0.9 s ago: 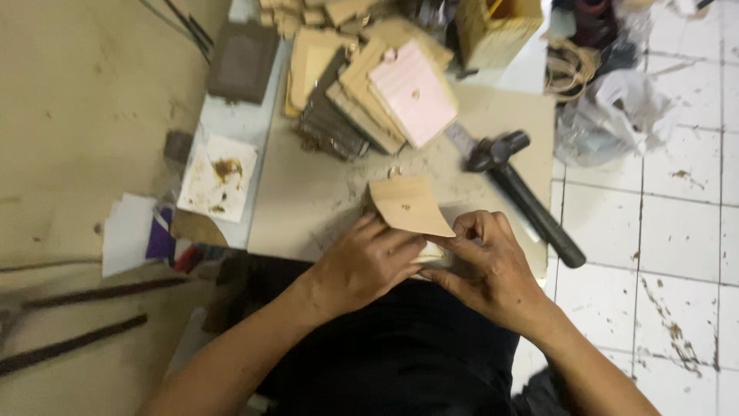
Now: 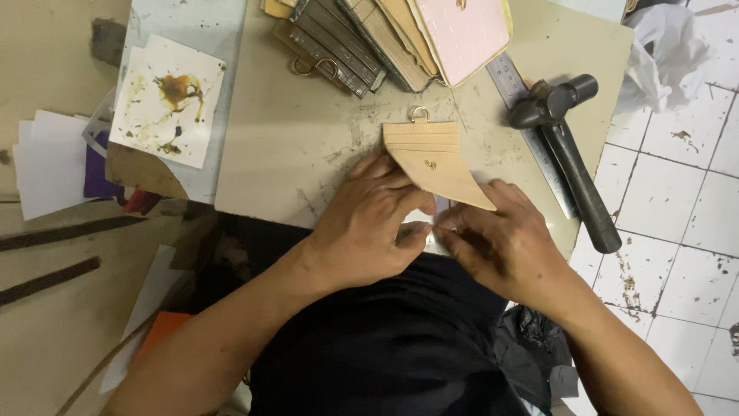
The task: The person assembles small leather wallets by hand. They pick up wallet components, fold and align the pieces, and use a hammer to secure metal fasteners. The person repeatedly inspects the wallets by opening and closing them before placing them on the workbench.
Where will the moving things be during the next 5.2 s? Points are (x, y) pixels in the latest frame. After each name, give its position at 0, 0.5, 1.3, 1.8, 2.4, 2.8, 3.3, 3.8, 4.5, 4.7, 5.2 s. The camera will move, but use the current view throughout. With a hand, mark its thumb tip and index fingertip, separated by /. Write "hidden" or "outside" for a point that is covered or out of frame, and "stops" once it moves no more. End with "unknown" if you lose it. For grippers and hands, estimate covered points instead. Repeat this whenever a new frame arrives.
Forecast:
tan leather wallet: (432, 177) (432, 176) (432, 175) (431, 175) (445, 169) (447, 170) (459, 170) (461, 172) (467, 170) (467, 168) (474, 155)
left hand: (429, 231)/(432, 212) (431, 230)/(429, 210) (439, 227)/(428, 213) (438, 231)/(437, 213) (435, 223)/(442, 209) (437, 225)/(442, 210) (443, 223)/(465, 180) (438, 226)/(462, 188) (446, 223)/(461, 194) (444, 222)/(454, 197) (451, 224)/(449, 202)
right hand: (438, 236)/(443, 229) (442, 234)/(454, 225) (453, 236)/(460, 228) (452, 232)/(453, 226) (461, 236)/(453, 226) (455, 229)/(455, 235) (461, 247)/(447, 225) (459, 233)/(460, 238) (476, 234)/(454, 228) (470, 235)/(453, 223) (463, 230)/(456, 223)

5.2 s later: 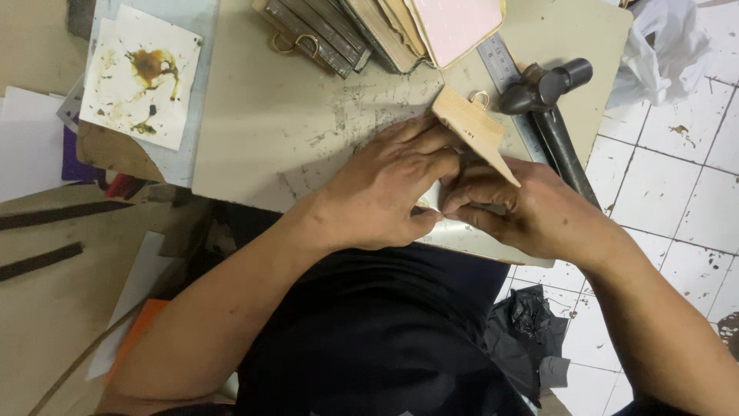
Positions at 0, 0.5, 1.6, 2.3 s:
black ball-peen hammer: (555, 135) (555, 135) (555, 135) (506, 258)
left hand: (441, 212)/(439, 190) (439, 213)/(433, 187) (436, 212)/(435, 188) (424, 199)/(479, 145)
right hand: (452, 218)/(445, 211) (450, 222)/(434, 201) (483, 193)/(485, 183) (511, 284)/(518, 253)

